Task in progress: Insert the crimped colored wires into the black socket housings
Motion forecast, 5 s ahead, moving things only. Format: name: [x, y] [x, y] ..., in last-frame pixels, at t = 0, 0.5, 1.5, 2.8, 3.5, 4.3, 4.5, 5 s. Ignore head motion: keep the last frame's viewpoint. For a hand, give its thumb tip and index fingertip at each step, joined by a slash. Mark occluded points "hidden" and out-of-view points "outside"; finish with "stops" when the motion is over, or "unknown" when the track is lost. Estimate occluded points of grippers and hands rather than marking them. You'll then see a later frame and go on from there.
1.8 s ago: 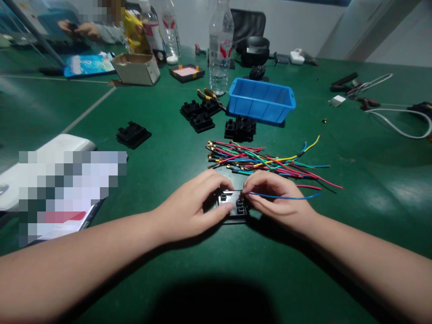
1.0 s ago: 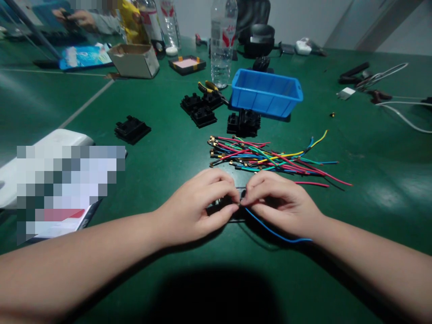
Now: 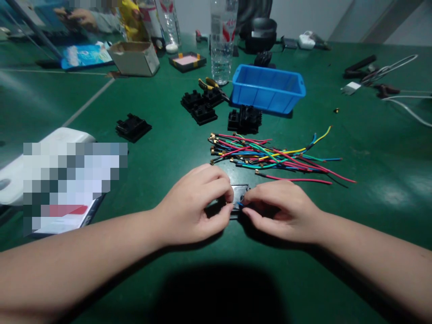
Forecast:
blue crimped wire: [242, 206] [241, 204] hidden [252, 209] [237, 205] hidden hidden hidden
left hand: [229, 203]/[230, 205] [228, 206]/[230, 205] [227, 203]/[228, 205] [228, 206]/[227, 208] [229, 204]/[226, 209] [227, 204]/[227, 208] [226, 204]/[228, 206] [217, 206]/[230, 208]
right hand: [247, 213]/[244, 211] [247, 211]/[245, 213] [251, 212]/[240, 210] [284, 172]/[281, 147] [250, 211]/[241, 207] [250, 213]/[239, 212] [251, 212]/[240, 210] [251, 209]/[241, 208]

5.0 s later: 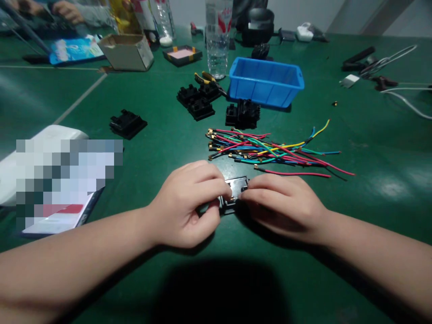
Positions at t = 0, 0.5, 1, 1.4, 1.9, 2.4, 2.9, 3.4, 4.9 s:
left hand: [215, 201]/[229, 204] [218, 201]/[232, 206] [218, 200]/[231, 206] [218, 199]/[231, 206] [218, 198]/[231, 203] [216, 199]/[230, 204] [216, 197]/[230, 204] [217, 204]/[224, 214] [231, 203]/[233, 196]

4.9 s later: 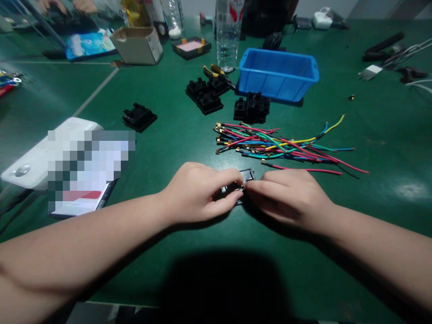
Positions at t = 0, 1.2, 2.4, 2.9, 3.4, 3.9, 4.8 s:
blue crimped wire: hidden [244, 186] [244, 187] [244, 197] [243, 198] [246, 200] [243, 198]
left hand: [238, 195]/[240, 189] [236, 187]/[228, 190] [233, 176]/[234, 175] [240, 185]/[236, 176] stops
right hand: [255, 195]/[248, 194] [258, 191]/[247, 186] [256, 183]/[250, 180] [254, 193]/[247, 192] [251, 198]/[245, 194] stops

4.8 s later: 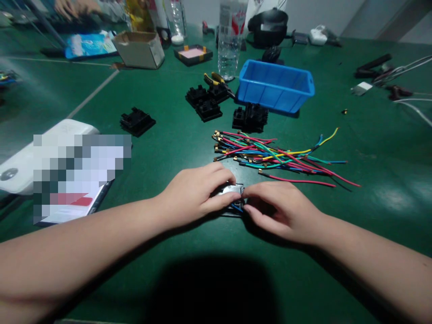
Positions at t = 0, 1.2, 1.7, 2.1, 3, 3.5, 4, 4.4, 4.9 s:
blue crimped wire: [239, 210] [239, 201] stops
left hand: [238, 195]/[232, 188] [233, 185]/[234, 177] [236, 191]/[235, 181] [237, 192]/[232, 183] [234, 191]/[232, 185] [233, 183]/[231, 186] [236, 190]/[233, 185] stops
right hand: [247, 210]/[240, 203] [244, 203]/[240, 193] [247, 202]/[245, 196] [247, 204]/[246, 198] [246, 203]/[244, 197] [246, 206]/[241, 197] stops

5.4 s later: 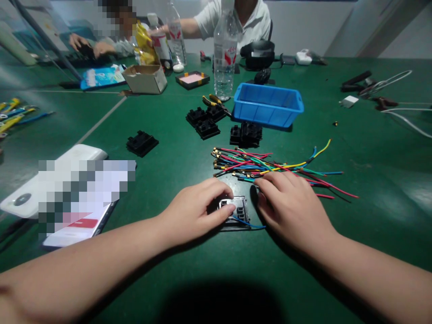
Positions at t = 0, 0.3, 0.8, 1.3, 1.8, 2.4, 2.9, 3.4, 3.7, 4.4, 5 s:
red crimped wire: [323, 196] [328, 198] [330, 220] [326, 217] [320, 210] [316, 202] [314, 202] [312, 200] stops
right hand: [260, 196]/[257, 191] [264, 194]/[264, 193] [262, 195]/[256, 196] [264, 197]/[251, 188] [257, 200]/[250, 199] [257, 200]/[252, 199] [257, 202]/[252, 200] [258, 202]/[254, 202] [258, 203]/[254, 203] [259, 206]/[258, 207] [261, 209]/[258, 211]

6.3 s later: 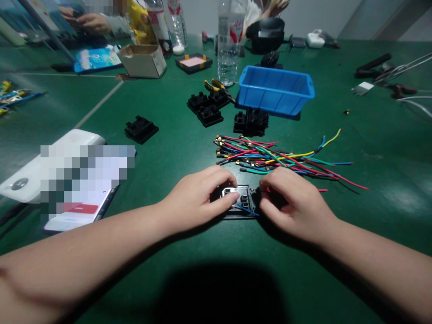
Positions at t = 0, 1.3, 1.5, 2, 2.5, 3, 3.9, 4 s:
red crimped wire: [321, 190] [264, 196] [258, 200] [254, 203] [259, 204] [270, 207] [255, 203] [256, 203]
left hand: [237, 197]/[235, 190] [240, 200]/[235, 190] [240, 199]/[235, 189] [239, 198]/[235, 191] [237, 199]/[237, 190] [227, 206]/[240, 197] [225, 209]/[244, 207] [225, 209]/[244, 208]
right hand: [266, 197]/[263, 199] [267, 203]/[275, 215] [265, 207]/[271, 218] [261, 212]/[261, 219] [265, 212]/[266, 220] [267, 211]/[264, 218] stops

